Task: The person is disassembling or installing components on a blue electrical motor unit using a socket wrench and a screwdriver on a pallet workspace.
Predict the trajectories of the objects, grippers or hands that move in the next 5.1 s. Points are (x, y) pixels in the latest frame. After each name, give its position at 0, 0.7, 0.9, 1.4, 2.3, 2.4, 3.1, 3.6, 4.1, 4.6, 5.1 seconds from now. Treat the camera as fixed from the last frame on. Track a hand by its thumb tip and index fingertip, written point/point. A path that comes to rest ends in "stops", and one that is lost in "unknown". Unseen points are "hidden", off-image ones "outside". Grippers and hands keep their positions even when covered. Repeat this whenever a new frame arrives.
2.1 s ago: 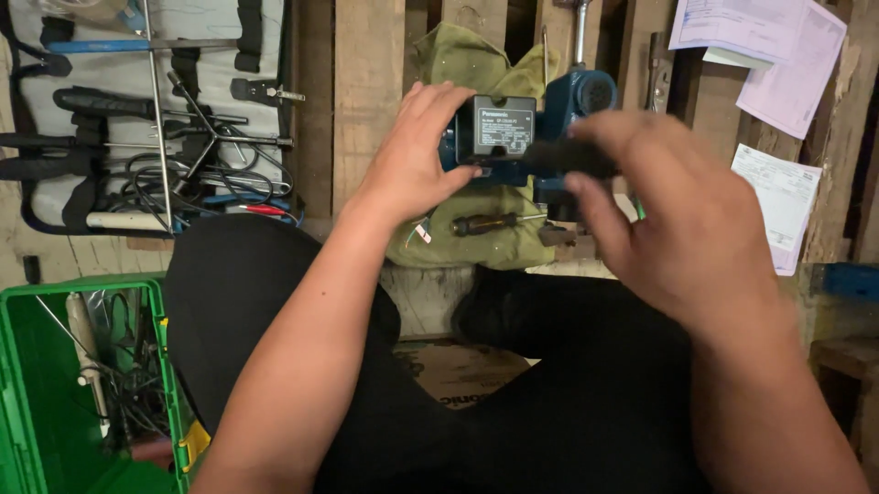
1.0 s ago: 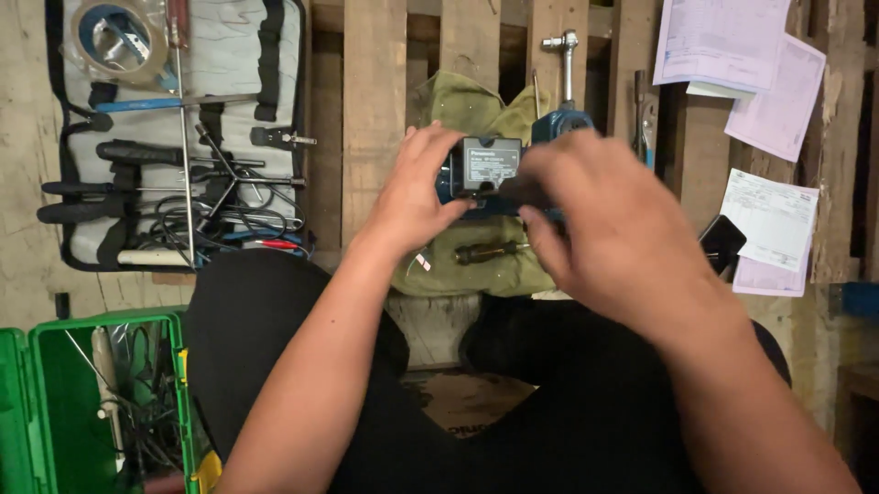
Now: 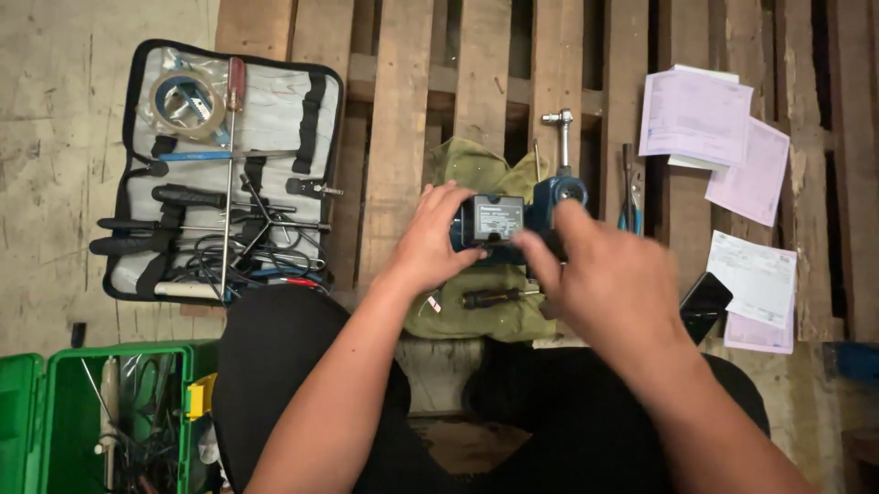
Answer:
black-handled screwdriver: (547, 243) (525, 246) (524, 242) (550, 244) (535, 240) (526, 245) (540, 250) (522, 303) (538, 325) (543, 243) (539, 238)
right hand: (521, 241)/(570, 249) (526, 266)/(543, 242) (533, 229)/(582, 258) (525, 233)/(567, 249) (532, 258)/(549, 222) (520, 262)/(542, 241) (541, 277)/(555, 235) (547, 348)/(523, 329) (562, 342)/(553, 349) (536, 254)/(583, 260) (540, 236)/(588, 245)

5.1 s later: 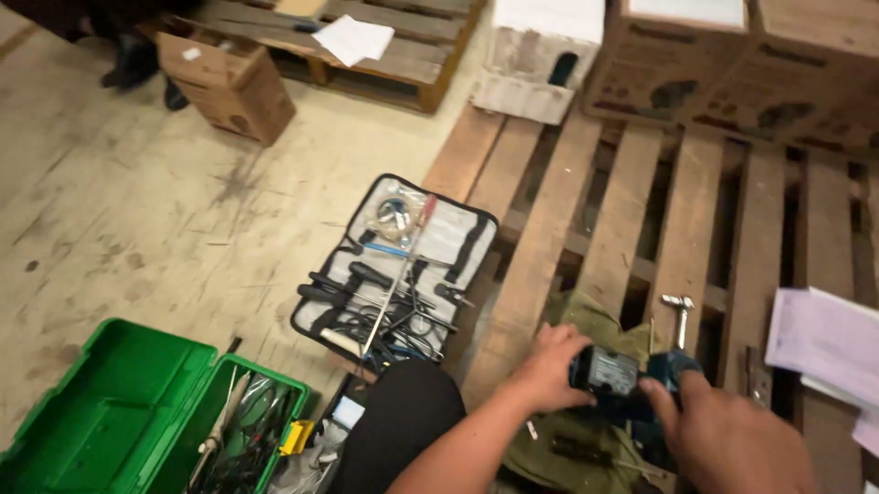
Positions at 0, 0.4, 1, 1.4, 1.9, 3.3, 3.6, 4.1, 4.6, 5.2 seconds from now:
black-handled screwdriver: (643, 394) (634, 392) (629, 392) (629, 398) (639, 392) (649, 339) (650, 344) (662, 339) (650, 346) (651, 347)
right hand: (645, 391)/(690, 416) (639, 381)/(682, 426) (627, 411)/(629, 383) (633, 421)/(649, 401) (629, 404)/(667, 400) (642, 347)/(655, 318) (643, 358)/(653, 328) (659, 351)/(672, 325) (648, 368)/(652, 334) (642, 355)/(658, 338)

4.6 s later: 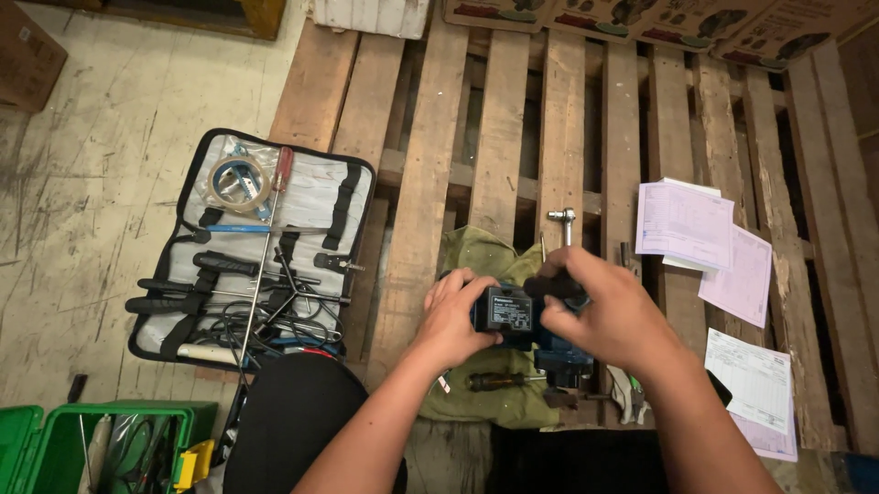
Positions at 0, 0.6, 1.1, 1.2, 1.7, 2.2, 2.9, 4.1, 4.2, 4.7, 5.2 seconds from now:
black-handled screwdriver: (547, 287) (549, 285) (552, 284) (552, 285) (532, 290) (550, 284) (551, 282) (541, 287) (549, 284) (553, 283) (563, 269)
right hand: (548, 309)/(547, 273) (541, 296)/(554, 275) (550, 298)/(559, 271) (552, 299)/(559, 273) (536, 314)/(533, 293) (544, 296)/(573, 273) (548, 272)/(572, 270) (521, 288)/(562, 283) (528, 287)/(569, 292) (541, 284)/(568, 275) (549, 270)/(561, 259)

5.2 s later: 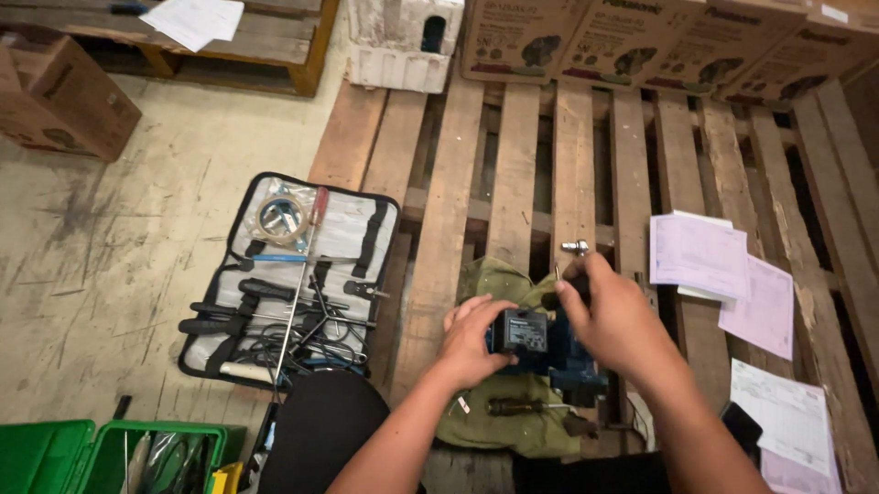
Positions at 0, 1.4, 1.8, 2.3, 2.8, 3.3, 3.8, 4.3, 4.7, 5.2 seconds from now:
black-handled screwdriver: (571, 288) (548, 299) (554, 305) (551, 301) (543, 302) (564, 286) (581, 281) (606, 280) (617, 319) (584, 269)
small silver screw: hidden hidden hidden hidden hidden hidden hidden (535, 263) (529, 296) (529, 259)
left hand: (513, 365)/(513, 306) (511, 353)/(505, 308) (514, 349)/(504, 305) (517, 356)/(508, 309) (512, 361)/(508, 309) (512, 362)/(507, 305) (507, 356)/(512, 303) (521, 342)/(512, 295) (517, 344)/(510, 304) (504, 347)/(510, 307)
right hand: (557, 289)/(570, 280) (561, 323)/(555, 299) (565, 333)/(565, 308) (557, 323)/(568, 292) (542, 315)/(563, 296) (561, 287)/(572, 256) (589, 292)/(602, 263) (634, 287)/(650, 274) (672, 310)/(623, 305) (594, 277)/(610, 260)

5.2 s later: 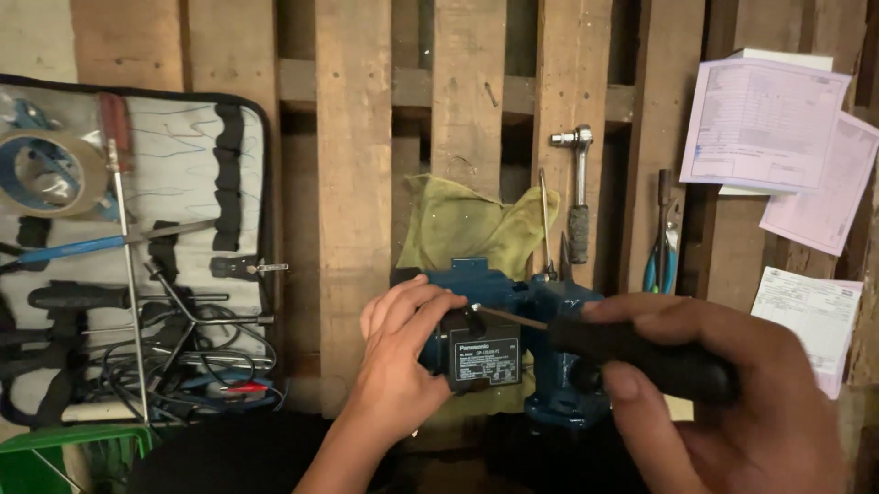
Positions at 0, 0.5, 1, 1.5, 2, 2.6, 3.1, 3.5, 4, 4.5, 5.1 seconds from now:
black-handled screwdriver: (593, 340) (539, 351) (520, 361) (504, 388) (529, 416) (512, 427) (511, 431) (509, 422) (509, 407) (513, 427) (512, 456)
small silver screw: (477, 307) (458, 328) hidden hidden hidden hidden hidden hidden hidden hidden hidden
left hand: (456, 363)/(463, 303) (466, 368)/(465, 309) (480, 378)/(465, 311) (473, 374)/(464, 299) (474, 378)/(462, 296) (478, 385)/(465, 303) (479, 386)/(466, 305) (479, 391)/(466, 304) (478, 389)/(469, 310) (482, 389)/(468, 300) (483, 383)/(471, 300)
right hand: (614, 366)/(655, 330) (544, 381)/(571, 322) (518, 391)/(523, 345) (488, 405)/(498, 360) (497, 443)/(534, 393) (502, 470)/(568, 393) (512, 469)/(561, 410) (514, 451)/(562, 388) (522, 421)/(574, 356) (524, 421)/(593, 391) outside/(572, 418)

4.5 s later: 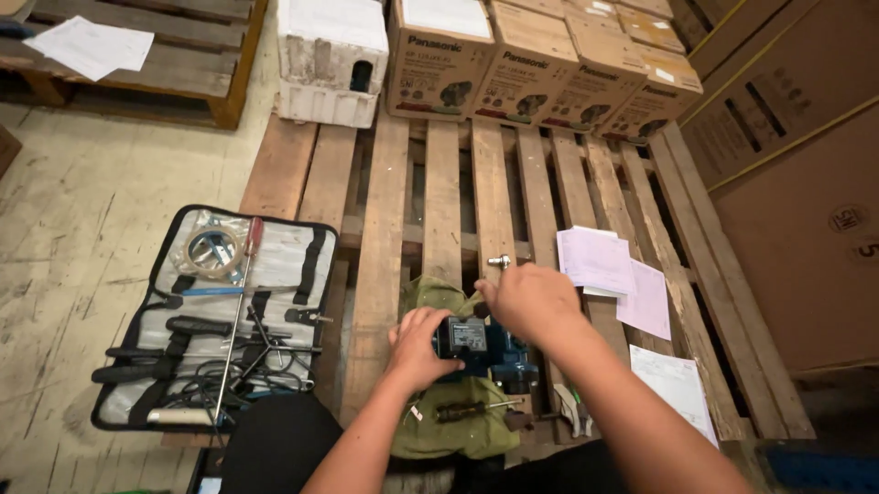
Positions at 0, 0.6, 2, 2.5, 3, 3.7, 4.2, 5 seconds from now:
right hand: (485, 284)/(511, 295) (487, 312)/(503, 293) (477, 288)/(502, 288) (481, 280)/(509, 291) (476, 299)/(501, 301) (482, 295)/(510, 305) (478, 296)/(506, 303) (484, 308)/(506, 294)

